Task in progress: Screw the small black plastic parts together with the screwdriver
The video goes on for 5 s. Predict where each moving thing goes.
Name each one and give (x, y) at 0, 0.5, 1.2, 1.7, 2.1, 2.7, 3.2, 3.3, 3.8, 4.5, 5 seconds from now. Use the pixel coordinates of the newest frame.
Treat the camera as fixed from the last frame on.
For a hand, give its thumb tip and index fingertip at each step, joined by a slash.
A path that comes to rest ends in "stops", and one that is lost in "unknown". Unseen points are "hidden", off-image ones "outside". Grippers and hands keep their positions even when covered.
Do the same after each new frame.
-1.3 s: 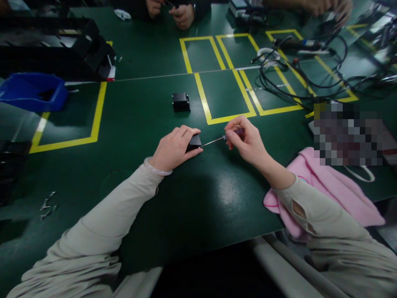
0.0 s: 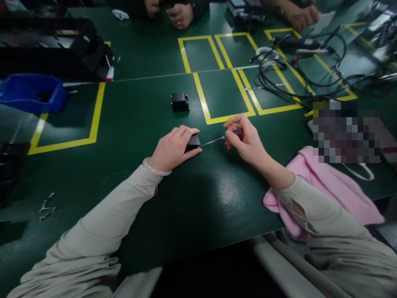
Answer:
right hand: (224, 131)/(226, 129) (222, 133)/(226, 131) (222, 133)/(228, 132) (222, 132)/(228, 130) (222, 132)/(227, 130) (223, 130)/(228, 132) (220, 133)/(227, 136) (222, 133)/(225, 133) (222, 133)/(222, 129) (222, 132)/(224, 134) (223, 132)/(224, 131)

